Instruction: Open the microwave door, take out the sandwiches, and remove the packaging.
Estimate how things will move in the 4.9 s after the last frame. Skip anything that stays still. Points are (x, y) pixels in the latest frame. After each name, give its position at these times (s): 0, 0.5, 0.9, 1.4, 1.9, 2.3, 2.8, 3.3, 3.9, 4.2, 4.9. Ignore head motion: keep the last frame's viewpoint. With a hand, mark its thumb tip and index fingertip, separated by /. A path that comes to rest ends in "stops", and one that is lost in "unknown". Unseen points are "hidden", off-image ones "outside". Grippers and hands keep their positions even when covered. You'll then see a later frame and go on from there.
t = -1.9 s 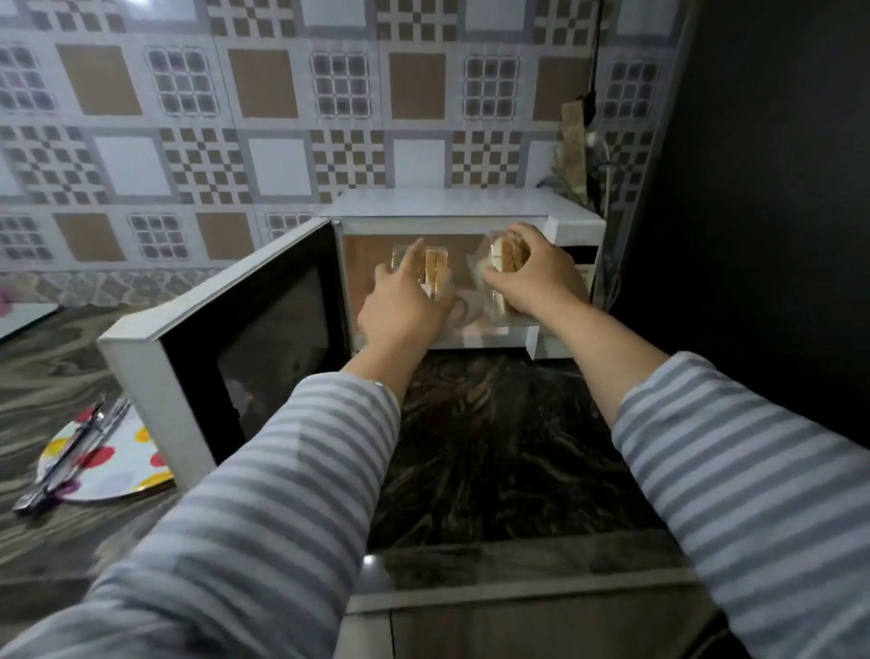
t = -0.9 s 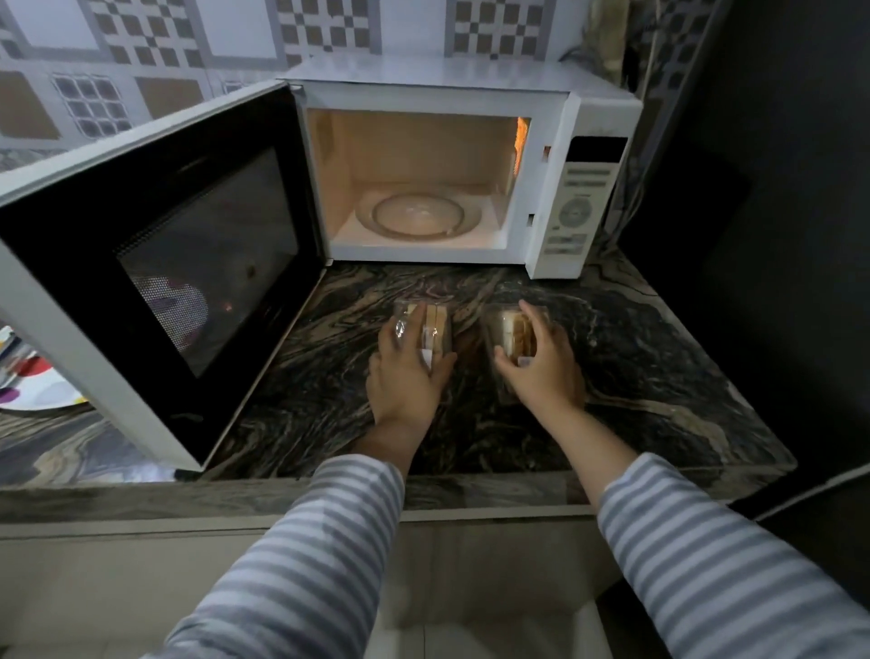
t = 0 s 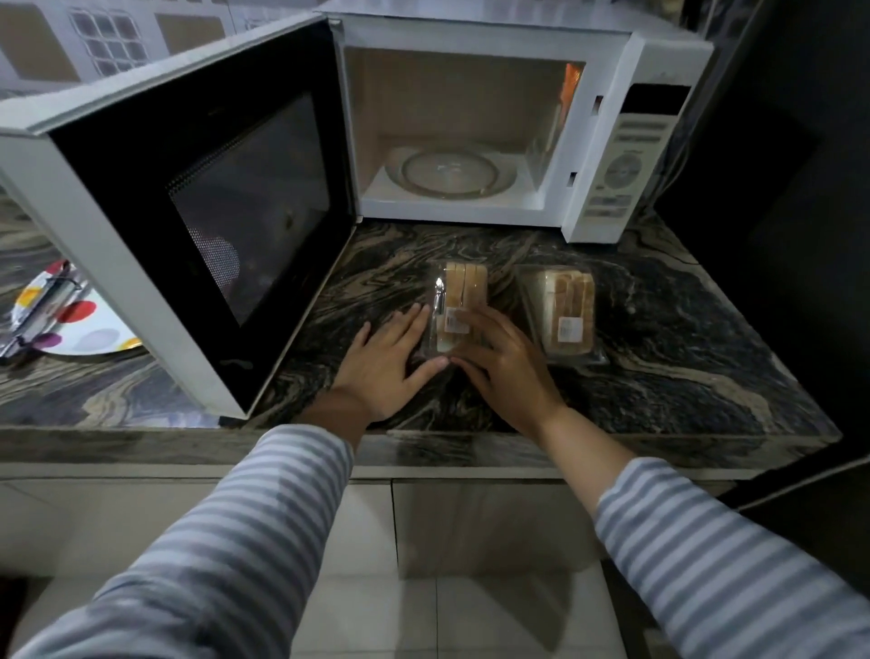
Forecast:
clear plastic sandwich container: (459, 307) (456, 306) (459, 305) (460, 294) (462, 255) (458, 283) (463, 292) (463, 282) stops
triangular sandwich: (464, 299) (464, 299) (464, 299) (464, 299) (453, 282) (487, 303) (533, 347) (530, 238) (474, 153) (439, 153) (431, 147)
left hand: (440, 357)/(424, 303) (443, 356)/(425, 302) (446, 357)/(428, 299) (460, 253)/(443, 201) (458, 215)/(453, 194) (453, 233)/(448, 205) (452, 323)/(455, 280) (445, 289)/(430, 239) (421, 263)/(416, 236) stops
right hand: (456, 354)/(455, 351) (467, 360)/(453, 334) (465, 354)/(454, 323) (474, 308)/(476, 283) (443, 270)/(452, 264) (469, 291)/(484, 264) (517, 327)/(542, 292) (514, 221)/(531, 194) (455, 144)/(471, 135) (423, 138)/(434, 129) (419, 143)/(443, 115)

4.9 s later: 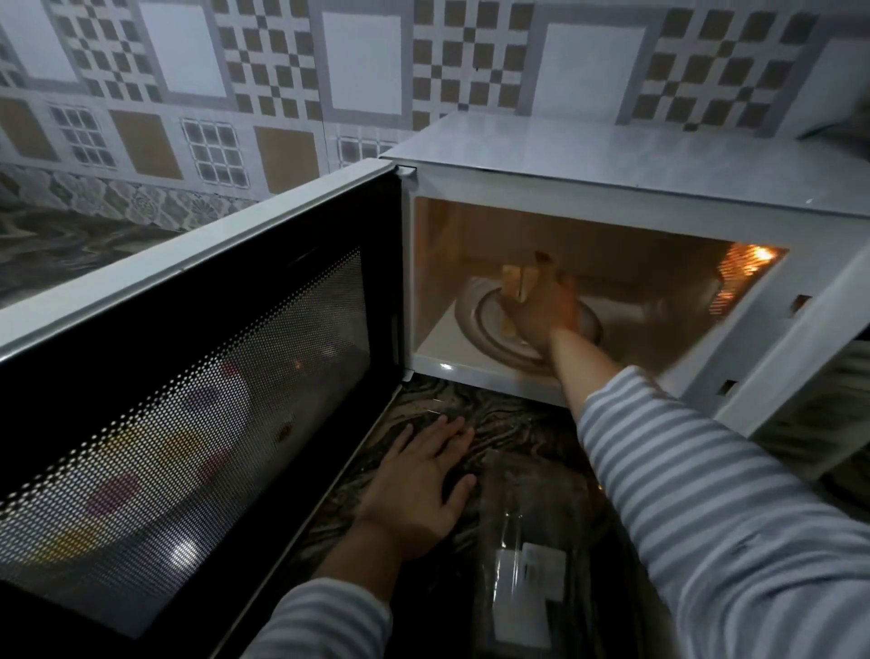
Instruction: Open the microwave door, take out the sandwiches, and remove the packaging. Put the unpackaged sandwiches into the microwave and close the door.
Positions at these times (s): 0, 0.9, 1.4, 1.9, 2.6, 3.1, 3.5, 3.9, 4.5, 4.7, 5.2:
clear plastic sandwich container: hidden outside outside (761, 638) (759, 632) (783, 630) (790, 623) (789, 633) (766, 616) (764, 620) (768, 631)
triangular sandwich: hidden outside outside outside outside outside (793, 656) outside outside outside outside
left hand: (472, 470)/(474, 417) (706, 652)/(714, 556) outside/(772, 577) outside/(751, 628) outside/(731, 616) outside/(862, 553) outside/(853, 525) outside/(851, 514) outside outside outside/(818, 617)
right hand: (501, 292)/(538, 258) outside/(749, 647) outside outside outside outside/(836, 623) (768, 638)/(773, 564) outside outside outside outside

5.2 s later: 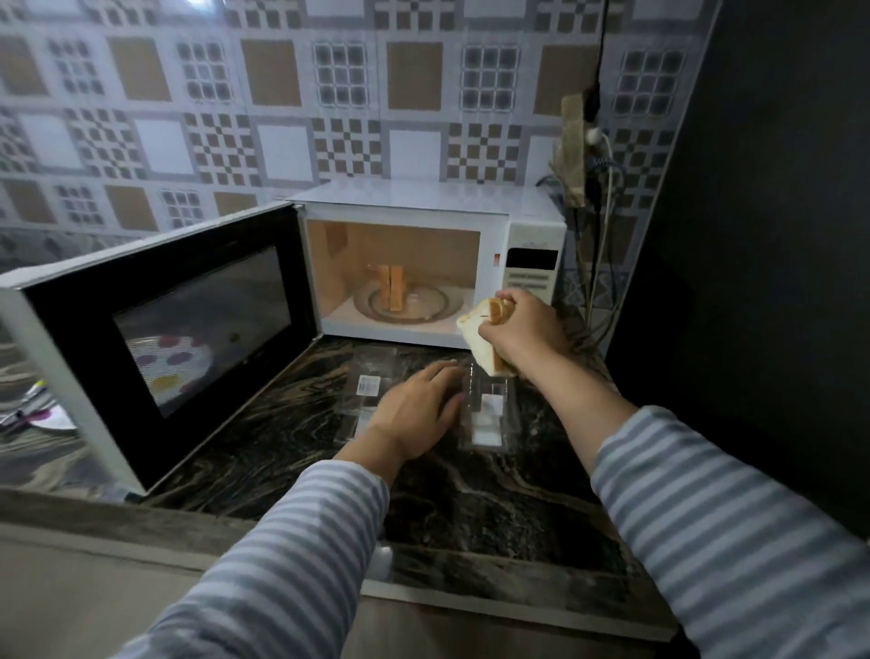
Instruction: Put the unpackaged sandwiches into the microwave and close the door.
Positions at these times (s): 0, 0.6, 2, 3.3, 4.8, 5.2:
clear plastic sandwich container: (368, 394) (368, 394) (368, 394) (362, 422) stops
clear plastic sandwich container: (489, 408) (489, 408) (489, 408) (489, 408) (476, 417) (467, 428)
triangular sandwich: (487, 333) (430, 303) (422, 287) stops
left hand: (464, 392)/(466, 366) (348, 353)/(355, 339) (356, 369)/(368, 348) (345, 457)/(342, 428) (459, 451)/(460, 429) (452, 455)/(449, 431)
right hand: (481, 325)/(491, 295) (423, 293)/(436, 272) (411, 289)/(428, 286) (373, 456)/(388, 421) (504, 460)/(504, 433) (491, 468)/(496, 445)

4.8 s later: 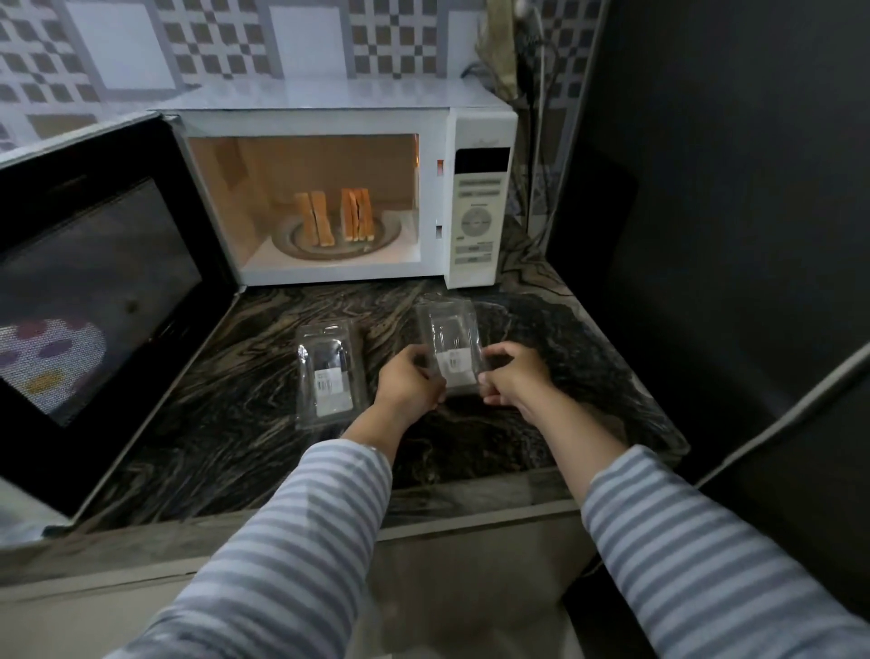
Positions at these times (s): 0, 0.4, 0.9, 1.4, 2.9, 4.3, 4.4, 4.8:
clear plastic sandwich container: (330, 374) (330, 374) (329, 355) (330, 359) (265, 40) (270, 59) stops
clear plastic sandwich container: (453, 345) (449, 357) (445, 359) (442, 357) (357, 59) stops
left hand: (439, 384)/(436, 361) (436, 389)/(425, 365) (365, 360)/(337, 322) (363, 376)/(329, 323) (298, 55)/outside (221, 482)/(206, 429) (166, 526)/(159, 467) outside
right hand: (485, 382)/(481, 356) (475, 392)/(477, 369) (430, 348)/(462, 300) (420, 363)/(454, 308) (328, 45)/outside (289, 455)/(310, 428) (252, 489)/(280, 458) outside/(57, 475)

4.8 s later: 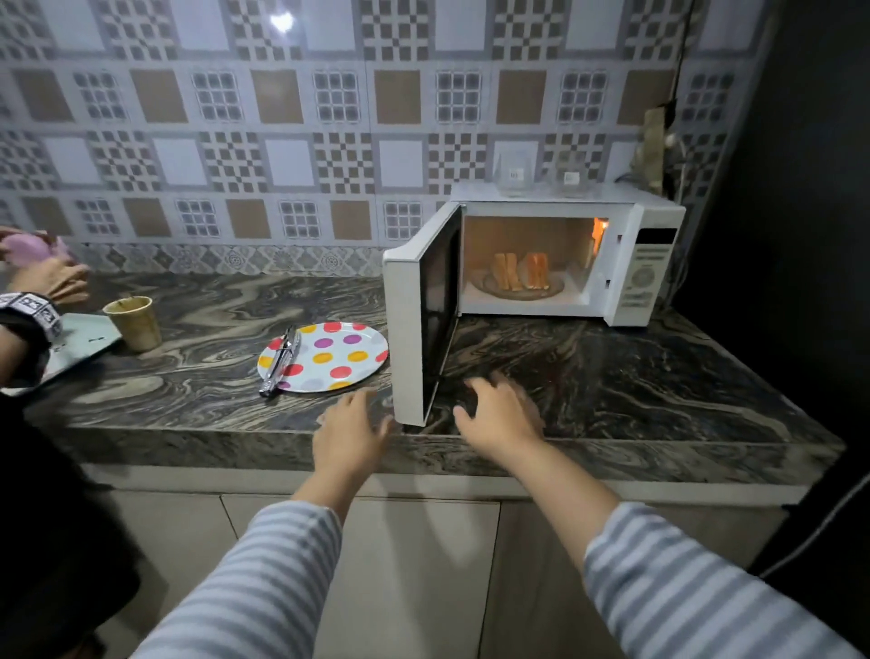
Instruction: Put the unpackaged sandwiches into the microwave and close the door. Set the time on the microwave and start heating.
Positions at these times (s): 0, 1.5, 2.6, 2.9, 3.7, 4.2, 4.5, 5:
white microwave door with dark window: (430, 302) (530, 281) (522, 260) stops
left hand: (387, 413)/(374, 387) (613, 365)/(583, 309) (611, 299)/(623, 247) (614, 295)/(625, 242) (621, 352)/(603, 330) stops
right hand: (457, 401)/(468, 377) (613, 283)/(600, 240) (621, 278)/(637, 220) (620, 277)/(634, 223) (629, 324)/(638, 294) (632, 317)/(641, 288) (634, 306)/(647, 274) (633, 315)/(639, 292)

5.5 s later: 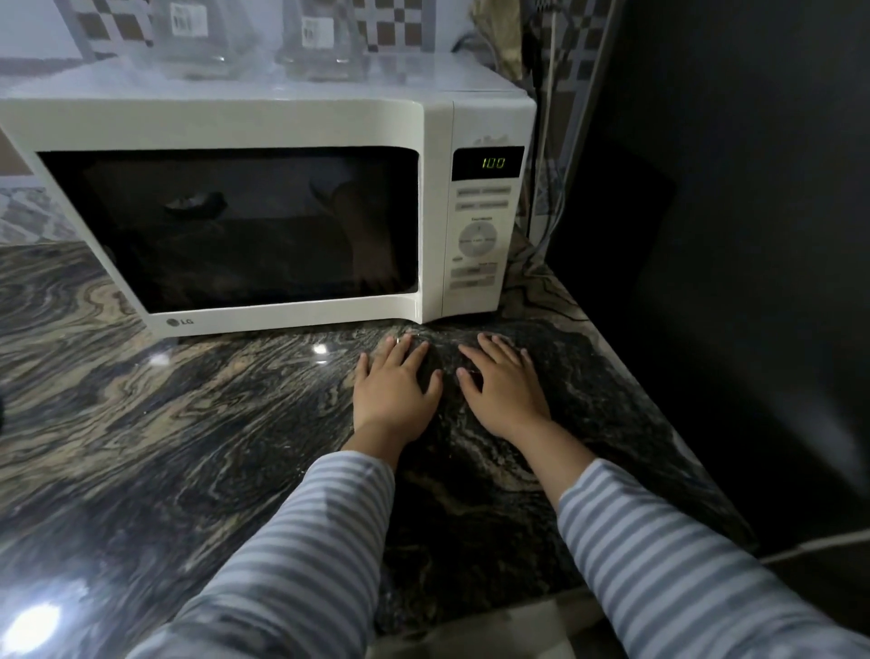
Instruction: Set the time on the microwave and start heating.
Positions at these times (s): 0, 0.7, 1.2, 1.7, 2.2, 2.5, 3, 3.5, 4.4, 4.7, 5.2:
white microwave door with dark window: (249, 221) (249, 221) (249, 221) (249, 221) (249, 221) (249, 221) (245, 224) (243, 225) (235, 233) (205, 275) (28, 374)
left hand: (437, 367)/(421, 334) (435, 369)/(421, 336) (436, 369)/(422, 335) (436, 369)/(422, 334) (429, 343)/(404, 283) (446, 270)/(415, 184) (435, 266)/(422, 168) (431, 269)/(424, 175) (333, 145)/(305, 84) (298, 173)/(268, 102) (107, 238)/(121, 143)
right hand: (459, 366)/(463, 340) (462, 368)/(463, 341) (464, 343)/(477, 301) (465, 320)/(478, 266) (465, 313)/(479, 251) (462, 246)/(474, 154) (439, 213)/(449, 127) (439, 224)/(450, 138) (399, 162)/(412, 87) (364, 203)/(380, 108) (140, 312)/(185, 181)

